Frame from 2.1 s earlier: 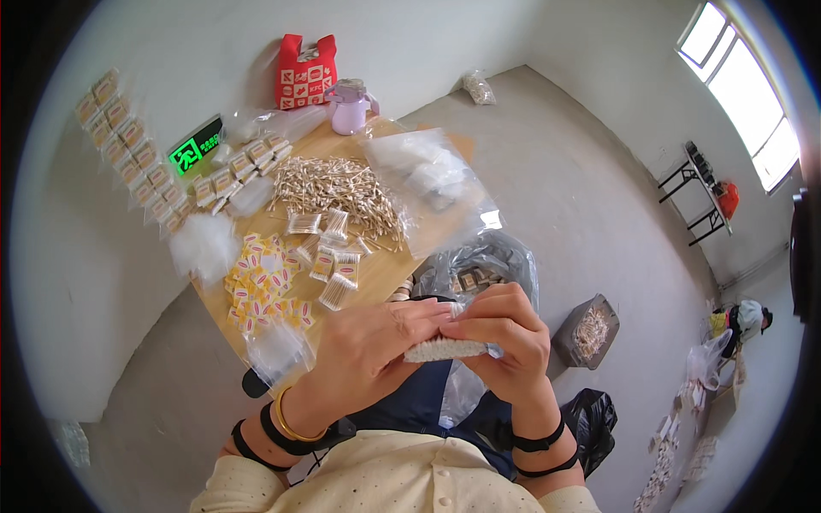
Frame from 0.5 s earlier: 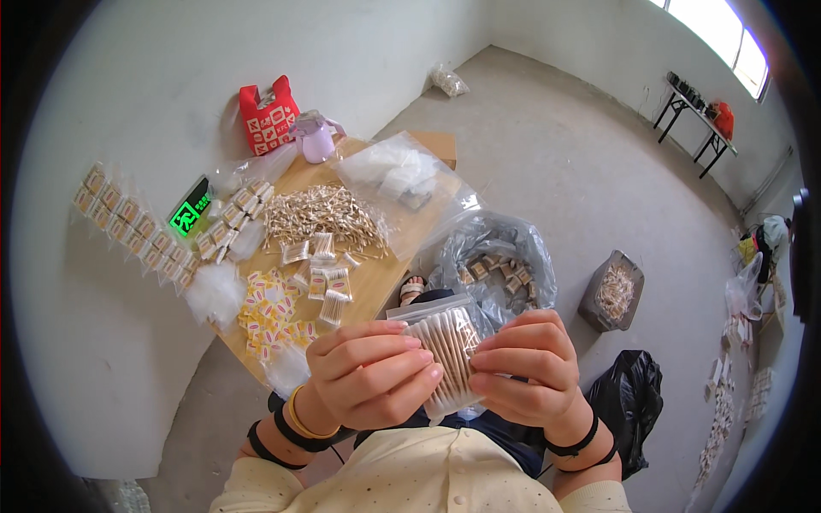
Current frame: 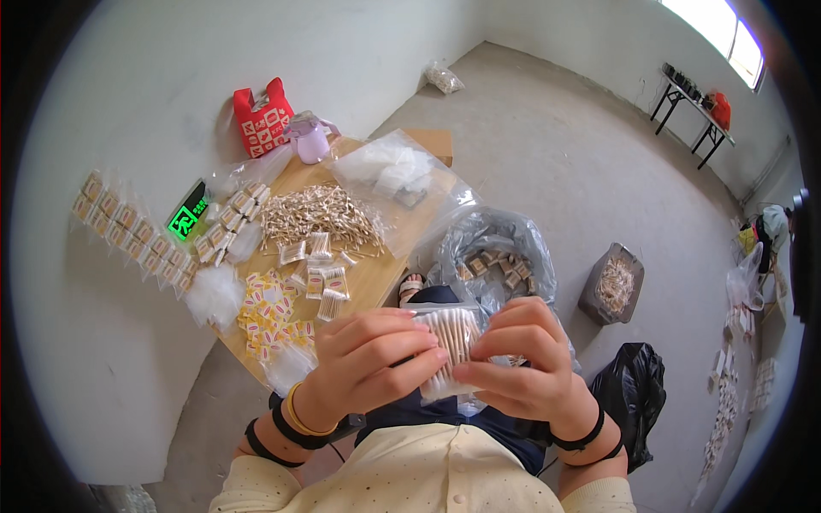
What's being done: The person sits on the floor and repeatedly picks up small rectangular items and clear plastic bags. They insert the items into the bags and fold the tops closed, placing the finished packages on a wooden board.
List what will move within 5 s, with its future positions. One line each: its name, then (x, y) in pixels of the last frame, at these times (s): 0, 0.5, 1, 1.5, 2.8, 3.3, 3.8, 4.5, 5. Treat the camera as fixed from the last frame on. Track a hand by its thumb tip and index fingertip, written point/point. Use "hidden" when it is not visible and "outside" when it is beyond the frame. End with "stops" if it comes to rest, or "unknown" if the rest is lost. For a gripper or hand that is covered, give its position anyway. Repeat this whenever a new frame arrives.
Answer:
small clear zip bag: (448, 349) (455, 365) (453, 395) (458, 392) (476, 358) (474, 357) (473, 301) (553, 307) (569, 333)
bundle of cotton swabs: (448, 350) (455, 367) (452, 398) (456, 397) (474, 361) (474, 360) (471, 298) (556, 303) (567, 332)
yellow paper label: hidden hidden hidden hidden hidden hidden (470, 307) (523, 321) (558, 329)
left hand: (434, 356)/(445, 353) (440, 367)/(456, 365) (443, 377)/(458, 370) (446, 370)/(464, 373) (456, 369)/(452, 346) (457, 362)/(459, 345) (463, 307)/(444, 294) (546, 332)/(536, 327) (553, 308)/(555, 314)
right hand: (467, 376)/(465, 369) (469, 402)/(458, 390) (471, 413)/(464, 395) (474, 413)/(470, 398) (478, 368)/(478, 342) (481, 366)/(488, 340) (510, 317)/(507, 310) (543, 335)/(548, 333) (603, 336)/(593, 335)

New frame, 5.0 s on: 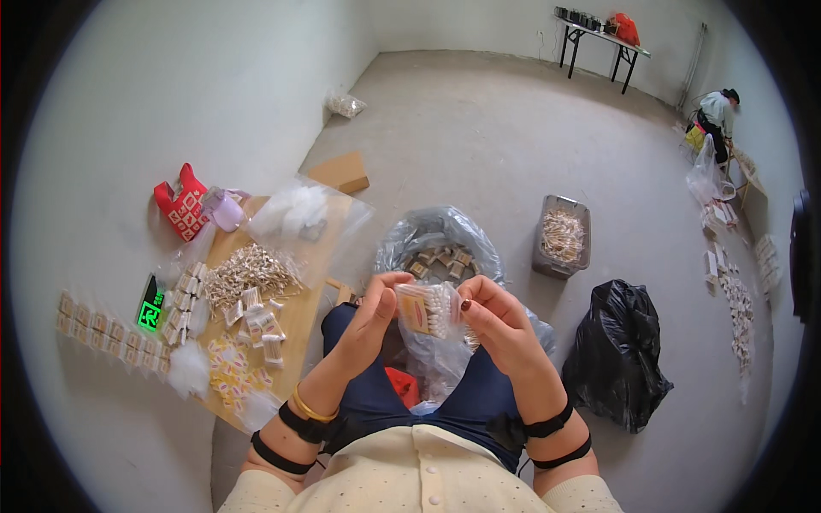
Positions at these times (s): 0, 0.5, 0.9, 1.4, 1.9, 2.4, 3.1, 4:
small clear zip bag: (427, 309) (431, 282) (422, 289) (425, 290) (431, 283) (426, 274) hidden (343, 343)
bundle of cotton swabs: (425, 309) (431, 281) (427, 288) (432, 289) (467, 285) (470, 294) (497, 313) hidden
yellow paper label: (413, 309) (429, 286) (428, 294) (433, 292) (472, 284) (471, 294) (447, 288) (374, 307)
left hand: (392, 291)/(415, 295) (399, 267)/(408, 295) (405, 273)/(389, 294) (410, 276)/(396, 294) (409, 268)/(402, 286) (431, 283)/(433, 269) (438, 290)/(430, 291) (340, 322)/(340, 307)
right hand: (468, 302)/(460, 303) (457, 260)/(464, 252) (459, 262)/(445, 275) (465, 265)/(446, 280) (496, 262)/(476, 273) (498, 277)/(485, 283) (518, 295)/(506, 302) (376, 305)/(378, 307)

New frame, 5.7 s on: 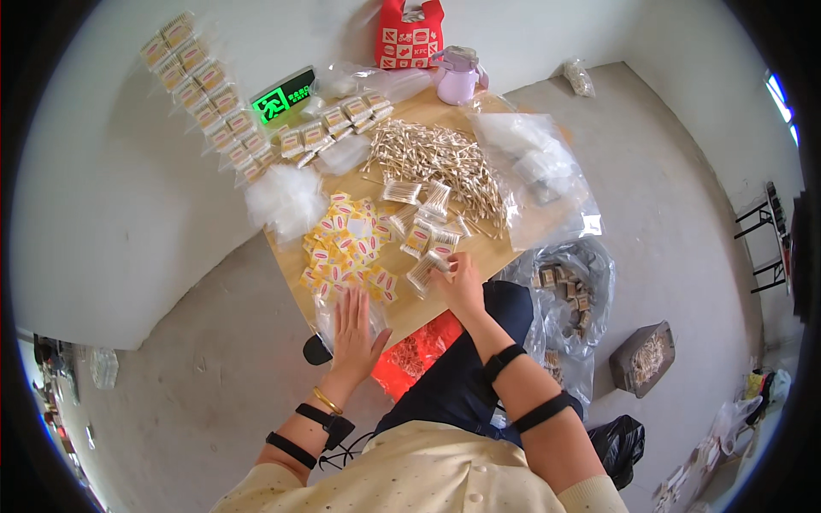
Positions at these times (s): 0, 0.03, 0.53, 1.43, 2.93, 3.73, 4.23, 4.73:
small clear zip bag: (427, 271) (427, 271) (427, 289) (536, 319) (555, 316) (559, 312) (559, 323) (574, 329)
bundle of cotton swabs: (427, 271) (427, 271) (427, 289) (542, 322) (565, 324) (574, 320) (576, 326) (600, 333)
left hand: (389, 329)/(368, 292) (394, 326)/(374, 289) (422, 309)/(411, 288) (521, 323)/(516, 304) (547, 286)/(526, 296) (566, 283)/(538, 303) (554, 296)/(532, 330) (568, 328)/(558, 332)
right hand: (437, 274)/(451, 263) (434, 274)/(448, 264) (441, 292)/(443, 284) (551, 332)/(555, 327) (603, 308)/(592, 306) (607, 298)/(580, 300) (617, 302)/(590, 307) (638, 316)/(612, 321)

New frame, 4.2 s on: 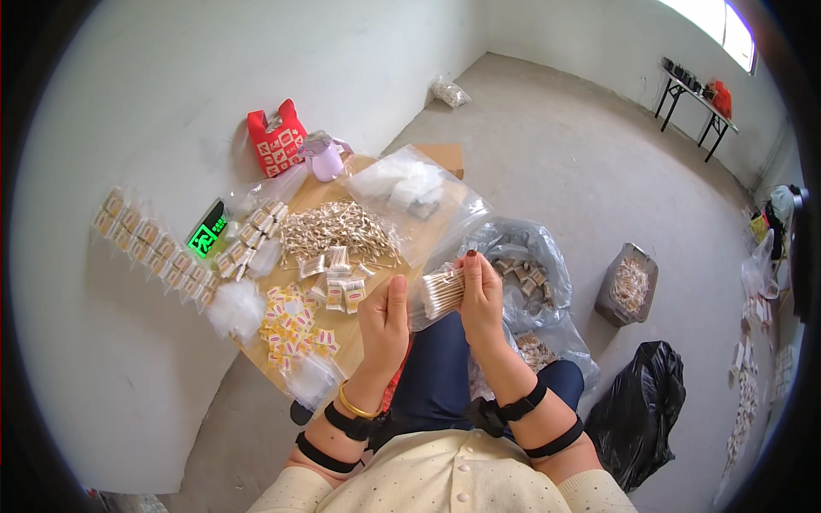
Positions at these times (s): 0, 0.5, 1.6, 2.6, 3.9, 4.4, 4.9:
small clear zip bag: (430, 296) (448, 295) (297, 329) (307, 368) (300, 369) hidden hidden
bundle of cotton swabs: (444, 291) (476, 286) (532, 353) (526, 349) (521, 347) hidden hidden
yellow paper label: hidden (447, 294) (301, 329) hidden hidden hidden hidden
small clear zip bag: (354, 294) (354, 294) (354, 294) (354, 294) (365, 289) (425, 325) (484, 304)
bundle of cotton swabs: (354, 294) (354, 294) (354, 294) (354, 294) (365, 289) (425, 325) (484, 304)
left hand: (395, 277)/(402, 311) (432, 296)/(432, 304) (298, 326)/(292, 329) (286, 365)/(288, 357) (377, 306)/(358, 296) (438, 331)/(426, 313) (482, 334)/(472, 332)
right hand: (475, 254)/(456, 271) (510, 253)/(491, 272) (541, 338)/(541, 339) (531, 339)/(532, 340) (522, 342)/(524, 342) (458, 328)/(458, 319) (486, 341)/(497, 336)

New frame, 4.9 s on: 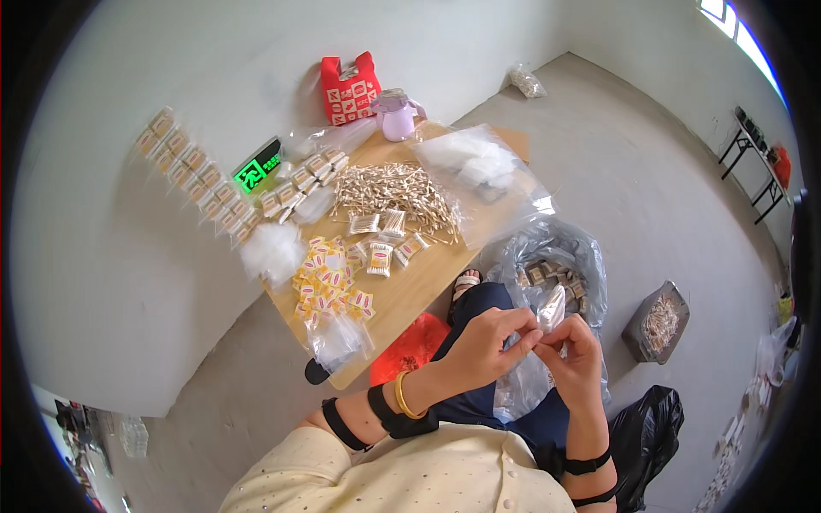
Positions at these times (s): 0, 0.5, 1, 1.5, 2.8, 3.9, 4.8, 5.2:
small clear zip bag: (552, 310) (540, 304) (524, 279) (512, 278) (507, 280) (530, 287) (570, 294) (596, 307)
bundle of cotton swabs: (552, 310) (542, 304) (528, 279) (519, 278) (517, 281) (520, 288) (559, 291) (585, 303)
yellow paper label: hidden (531, 304) (530, 283) (521, 282) (522, 284) (512, 289) (547, 290) (578, 303)
left hand: (537, 339)/(527, 334) (514, 292)/(519, 289) (505, 260)/(510, 276) (496, 249)/(496, 265) (493, 250)/(484, 265) (498, 250)/(483, 273) (522, 256)/(507, 276) (532, 257)/(523, 276)
right hand: (536, 347)/(549, 345) (573, 320)/(573, 319) (559, 257)/(552, 258) (551, 262)/(543, 266) (559, 263)/(534, 270) (553, 272)/(536, 283) (587, 273)/(571, 283) (616, 285)/(601, 291)

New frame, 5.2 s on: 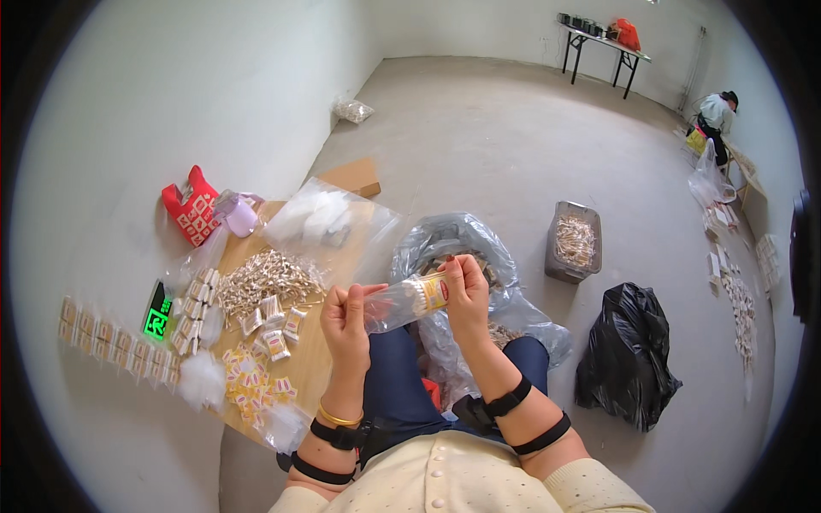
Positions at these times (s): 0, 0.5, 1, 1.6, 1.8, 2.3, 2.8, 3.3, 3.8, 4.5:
small clear zip bag: (396, 304) (416, 304) (279, 425) (289, 422) hidden hidden hidden hidden hidden hidden
bundle of cotton swabs: (428, 292) (454, 290) (547, 304) (470, 336) (471, 344) (520, 322) (527, 339) (484, 339) hidden hidden
yellow paper label: (434, 292) (460, 290) (552, 305) (466, 338) (465, 346) (413, 336) (298, 371) hidden hidden hidden
packet of cotton swabs: (276, 344) (276, 344) (276, 344) (276, 344) (276, 344) (276, 344) (276, 344) (276, 344) (313, 338) (393, 303)
left hand: (353, 286)/(358, 305) (368, 301)/(369, 309) (256, 431)/(244, 423) (474, 350)/(464, 328) (475, 351)/(464, 339) (404, 336)/(401, 336) (290, 373)/(289, 375) (282, 359)/(269, 360) (309, 353)/(294, 346) (391, 342)/(385, 333)
right hand: (455, 258)/(445, 271) (484, 261)/(475, 272) (567, 287)/(556, 295) (481, 314)/(478, 322) (480, 323)/(478, 330) (539, 303)/(533, 310) (530, 329)/(534, 329) (489, 331)/(491, 328) (410, 326)/(409, 321) (397, 343)/(403, 336)

